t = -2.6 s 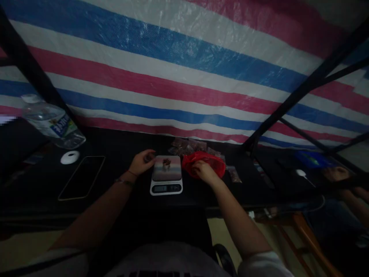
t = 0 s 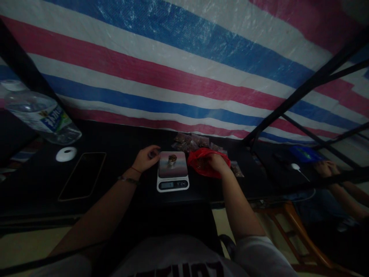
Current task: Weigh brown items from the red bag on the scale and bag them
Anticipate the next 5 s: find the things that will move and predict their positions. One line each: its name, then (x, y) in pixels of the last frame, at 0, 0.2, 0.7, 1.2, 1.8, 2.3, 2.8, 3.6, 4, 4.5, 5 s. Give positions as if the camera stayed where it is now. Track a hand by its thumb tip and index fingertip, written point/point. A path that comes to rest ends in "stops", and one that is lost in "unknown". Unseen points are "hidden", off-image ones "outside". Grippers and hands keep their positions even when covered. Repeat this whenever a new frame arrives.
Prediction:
right hand: (210, 161)/(205, 158) (210, 160)/(206, 158) (211, 160)/(207, 156) (208, 164)/(205, 160) (210, 160)/(207, 158) (209, 163)/(207, 161) (211, 162)/(207, 160) (212, 163)/(207, 162) (182, 157)/(179, 158) (172, 157)/(171, 159) (172, 159)/(170, 158)

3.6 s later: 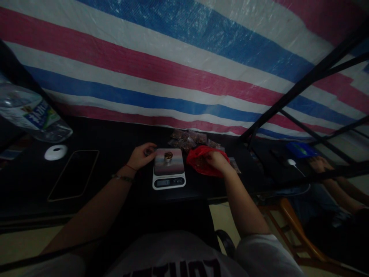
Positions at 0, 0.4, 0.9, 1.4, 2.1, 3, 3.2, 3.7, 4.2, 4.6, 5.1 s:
small clear zip bag: (149, 151) (148, 151) (149, 151) (149, 151) (150, 150) (150, 150) (150, 150) (148, 148) (148, 153) (150, 151) (156, 145)
left hand: (156, 153)/(157, 147) (156, 153)/(157, 147) (155, 154)/(157, 147) (156, 154)/(157, 148) (157, 155)/(155, 142) (157, 154)/(156, 148) (157, 154)/(156, 148) (155, 152)/(154, 147) (156, 157)/(154, 151) (157, 155)/(157, 149) (162, 148)/(163, 142)
right hand: (209, 160)/(204, 158) (178, 154)/(175, 155) (168, 155)/(167, 156) (168, 157)/(166, 156) (188, 156)/(184, 154) (193, 171)/(187, 167) (192, 168)/(189, 162) (186, 172)/(183, 166) (189, 171)/(185, 167) (185, 159)/(181, 155) (178, 143)/(173, 141)

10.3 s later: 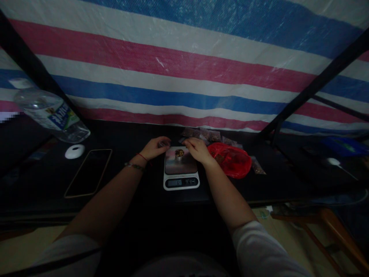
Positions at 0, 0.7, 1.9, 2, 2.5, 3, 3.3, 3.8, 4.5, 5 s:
right hand: (185, 142)/(182, 146) (187, 140)/(183, 143) (201, 132)/(195, 137) stops

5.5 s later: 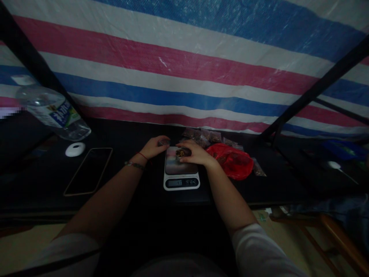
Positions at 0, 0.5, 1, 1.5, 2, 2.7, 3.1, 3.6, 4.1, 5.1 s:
small clear cup: (180, 155) (183, 153) (184, 144) (182, 145) (181, 148) (181, 150) (179, 153) stops
small clear zip bag: (163, 142) (163, 141) (173, 147) (171, 147) (171, 146) (159, 141) (158, 140) (156, 140) (158, 140) (161, 140)
red plastic bag: (232, 161) (232, 161) (232, 161) (232, 161) (232, 161) (232, 161) (232, 161) (225, 153) (221, 157) (225, 154)
left hand: (169, 146)/(170, 141) (168, 144)/(169, 138) (178, 153)/(178, 142) (178, 152)/(178, 144) (177, 152)/(178, 142) (164, 138)/(164, 131) (164, 137)/(164, 130) (163, 137)/(162, 130) (165, 137)/(164, 131) (166, 143)/(168, 134)
right hand: (179, 161)/(175, 147) (180, 157)/(178, 149) (181, 149)/(183, 135) (179, 149)/(177, 141) (179, 149)/(178, 134) (180, 154)/(178, 142) (218, 158)/(210, 152) (223, 142)/(220, 136) (219, 153)/(212, 149) (195, 157)/(193, 147)

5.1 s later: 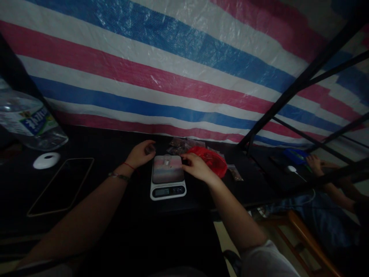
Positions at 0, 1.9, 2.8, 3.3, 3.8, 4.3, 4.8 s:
small clear zip bag: (149, 149) (144, 158) stops
red plastic bag: (209, 162) (217, 168) (221, 168) stops
left hand: (155, 153)/(156, 143) (209, 177)/(208, 167) (212, 171)/(208, 171) (211, 175)/(209, 174) (216, 167)/(216, 160) (216, 146)/(219, 154) unknown
right hand: (182, 165)/(180, 156) (216, 165)/(213, 163) (217, 173)/(214, 164) (212, 177)/(210, 170) (211, 172)/(211, 170) (214, 175)/(211, 171) (215, 175)/(214, 169)

